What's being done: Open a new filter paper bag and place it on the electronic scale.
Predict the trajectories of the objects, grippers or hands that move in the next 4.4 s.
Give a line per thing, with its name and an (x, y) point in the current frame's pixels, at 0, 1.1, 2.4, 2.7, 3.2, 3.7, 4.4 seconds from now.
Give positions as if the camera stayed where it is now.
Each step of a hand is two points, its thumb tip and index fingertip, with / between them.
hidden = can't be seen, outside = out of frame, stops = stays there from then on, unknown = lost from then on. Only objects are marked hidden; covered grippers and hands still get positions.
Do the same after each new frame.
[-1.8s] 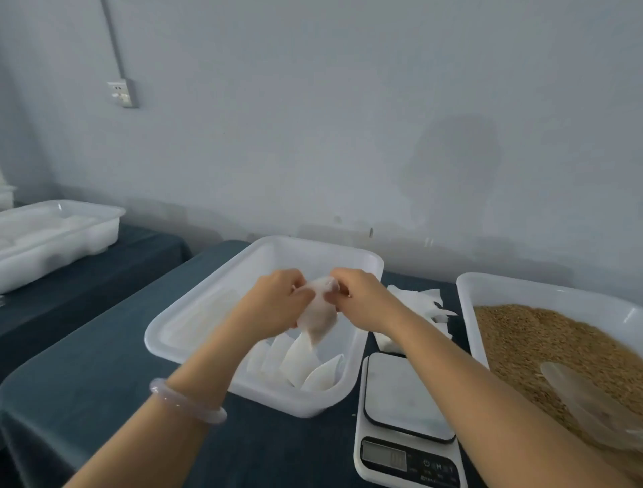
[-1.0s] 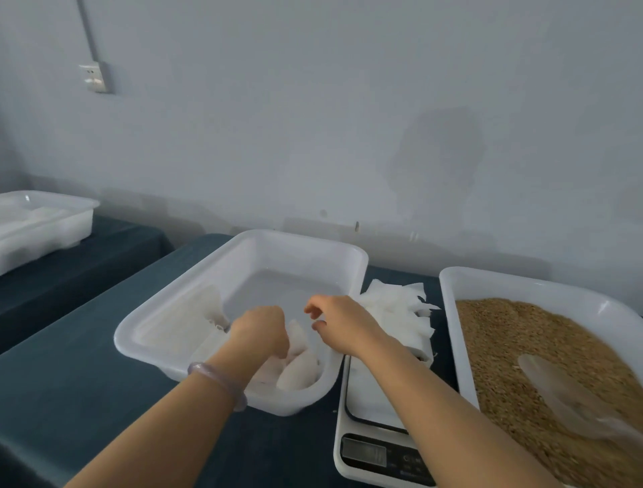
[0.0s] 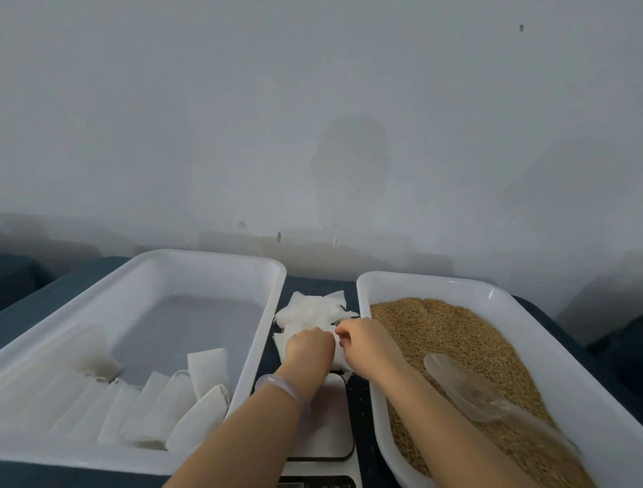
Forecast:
white filter paper bag: (335, 347) (323, 344) (349, 380) (338, 384) (328, 424) (336, 418) (337, 408)
left hand: (313, 352)/(316, 345) (313, 345)/(311, 350) (369, 420)/(356, 332) (356, 408)/(355, 378) (356, 434)/(368, 430) (362, 443)/(375, 417) (355, 435)/(370, 409)
right hand: (345, 333)/(336, 333) (350, 339)/(357, 332) (372, 370)/(346, 384) (350, 398)/(358, 396) (349, 415)/(351, 409) (359, 412)/(359, 420) (362, 405)/(355, 419)

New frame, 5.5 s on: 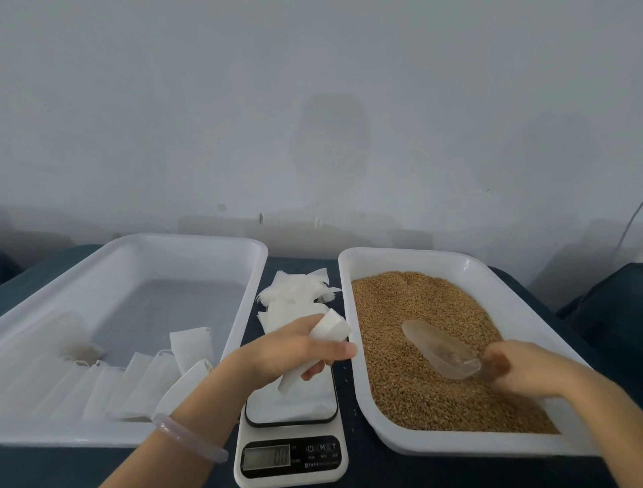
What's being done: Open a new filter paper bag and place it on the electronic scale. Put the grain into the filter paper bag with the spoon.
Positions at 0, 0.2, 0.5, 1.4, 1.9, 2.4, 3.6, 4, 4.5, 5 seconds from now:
white filter paper bag: (316, 347) (323, 343) (332, 337) (392, 321) (400, 328) (407, 323) (413, 338) stops
clear plastic scoop: (452, 355) (446, 351) (472, 342) (473, 314) (462, 303) (487, 315) (475, 302) (478, 301) (478, 305) (474, 305)
left hand: (357, 354)/(347, 349) (362, 342)/(354, 339) (370, 338)/(355, 326) (412, 337)/(388, 303) (434, 338)/(407, 315) (442, 333)/(423, 304) (444, 343)/(424, 312) (438, 343)/(423, 316) (439, 345)/(424, 322) (441, 342)/(426, 325)
right hand: (484, 386)/(472, 369) (482, 378)/(473, 363) (515, 338)/(496, 320) (524, 330)/(508, 308) (513, 290)/(494, 273) (540, 330)/(522, 309) (514, 281)/(495, 269) (518, 282)/(502, 270) (521, 284)/(502, 270) (518, 290)/(497, 274)

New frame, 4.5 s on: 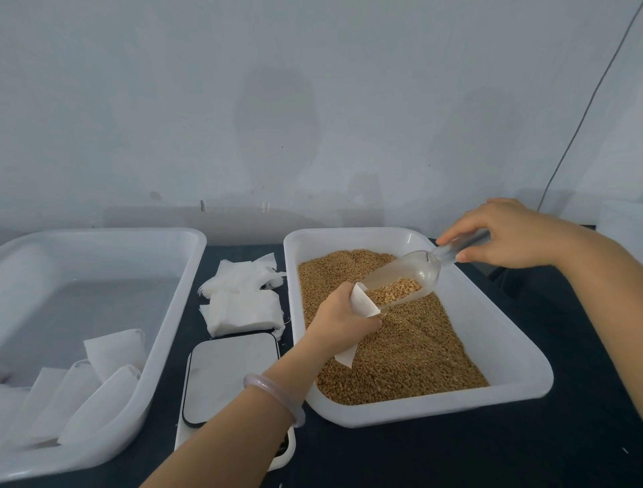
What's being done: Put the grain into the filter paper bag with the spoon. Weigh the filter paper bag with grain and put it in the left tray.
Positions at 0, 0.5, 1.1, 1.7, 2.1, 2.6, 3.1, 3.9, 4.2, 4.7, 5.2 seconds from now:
white filter paper bag: (358, 317) (357, 317) (353, 320) (354, 324) (354, 326) (352, 324) (349, 313) (235, 304) (234, 333) (236, 353) (237, 355)
clear plastic scoop: (413, 276) (410, 276) (413, 278) (410, 281) (409, 279) (415, 297) (402, 303) (389, 324) stops
left hand: (381, 318)/(366, 298) (383, 315)/(367, 300) (382, 314)/(368, 300) (384, 320)/(371, 305) (383, 319)/(371, 303) (381, 312)/(374, 303) (370, 282)/(372, 293) (245, 305)/(235, 272) (223, 333)/(212, 331) (223, 338)/(217, 350) (218, 338)/(223, 344)
right hand: (450, 252)/(433, 240) (449, 258)/(430, 245) (460, 270)/(441, 256) (454, 262)/(435, 248) (450, 254)/(431, 241) (460, 297)/(444, 278) (439, 316)/(429, 301) (236, 315)/(240, 313) (238, 339)/(241, 341) (234, 361)/(250, 355) (236, 364)/(243, 347)

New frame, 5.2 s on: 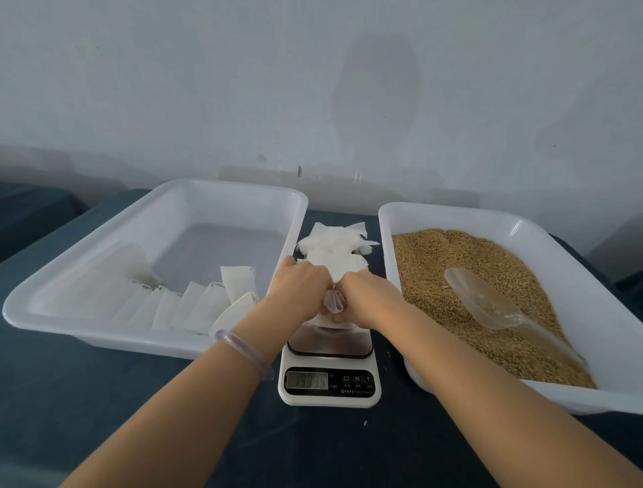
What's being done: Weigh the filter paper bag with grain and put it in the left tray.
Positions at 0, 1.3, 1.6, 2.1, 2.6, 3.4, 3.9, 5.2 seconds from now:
white filter paper bag: (333, 305) (334, 303) (332, 304) (332, 304) (334, 304) (333, 303) (332, 303) (338, 260)
left hand: (318, 287)/(321, 293) (300, 273)/(318, 272) (312, 274)/(321, 272) (319, 276)/(328, 276) (313, 274)/(328, 272) (316, 270)/(330, 269) (316, 269)/(329, 269) (303, 242)/(321, 231)
right hand: (332, 312)/(338, 300) (337, 303)/(348, 265) (342, 298)/(344, 266) (346, 292)/(339, 267) (347, 294)/(339, 267) (347, 295)/(340, 266) (346, 294)/(340, 265) (357, 242)/(351, 225)

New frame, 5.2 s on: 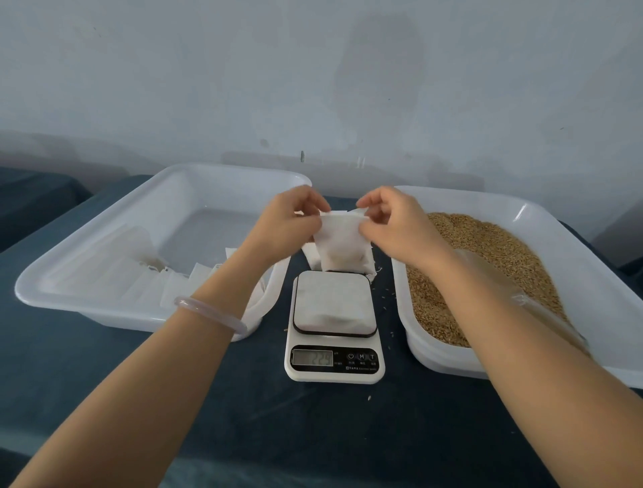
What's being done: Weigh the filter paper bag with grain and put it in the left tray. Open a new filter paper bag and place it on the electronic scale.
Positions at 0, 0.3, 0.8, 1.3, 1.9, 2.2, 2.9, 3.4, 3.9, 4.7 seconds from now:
white filter paper bag: (343, 239) (324, 232) (277, 201) (251, 242) (250, 260) (256, 274) (248, 262) stops
white filter paper bag: hidden hidden hidden hidden hidden hidden hidden (349, 253) (365, 214) (352, 236)
left hand: (308, 224)/(326, 213) (341, 236)/(330, 226) (289, 202)/(262, 207) (248, 243)/(250, 245) (245, 269)/(245, 265) (243, 276)/(245, 256) (328, 235)/(330, 233) (337, 254)/(338, 248) (341, 213)/(341, 213) (353, 234)/(346, 238)
right hand: (361, 224)/(356, 207) (344, 205)/(340, 187) (283, 222)/(289, 213) (313, 201)/(313, 199) (274, 234)/(273, 232) (291, 231)/(289, 232) (350, 227)/(345, 225) (367, 240)/(363, 239) (374, 219)/(375, 210) (371, 220)/(378, 203)

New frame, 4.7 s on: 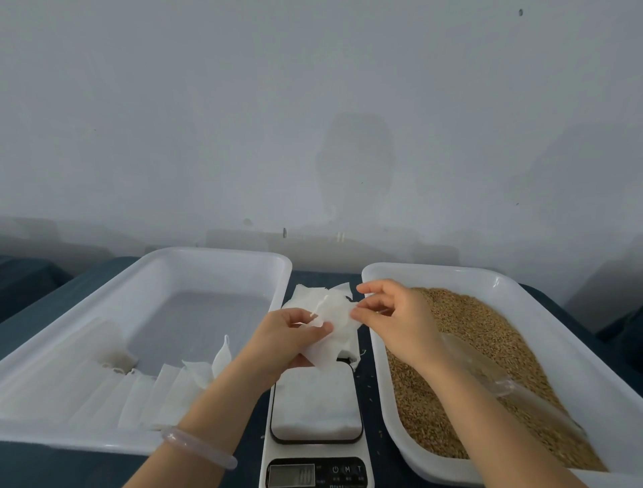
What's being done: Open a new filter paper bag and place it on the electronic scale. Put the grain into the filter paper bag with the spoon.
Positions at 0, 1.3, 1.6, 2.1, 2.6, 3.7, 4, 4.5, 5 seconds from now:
white filter paper bag: (330, 328) (334, 357) (337, 368) (357, 345) (393, 324) (445, 357) (450, 363) (450, 364) (453, 374)
clear plastic scoop: (486, 374) (486, 374) (486, 374) (481, 371) (495, 359) (545, 339) (534, 347) (512, 344) (513, 340)
left hand: (331, 326)/(325, 328) (369, 364)/(373, 355) (371, 373)/(371, 375) (391, 360)/(379, 334) (432, 326)/(403, 312) (477, 379)/(445, 336) (481, 383)/(449, 341) (484, 371)/(452, 344) (486, 379)/(458, 348)
right hand: (348, 311)/(353, 295) (347, 344)/(343, 350) (358, 358)/(345, 367) (514, 408)/(506, 385) (527, 355)/(513, 345) (611, 355)/(586, 338) (595, 349)/(568, 333) (557, 319)/(527, 306) (559, 307)/(527, 293)

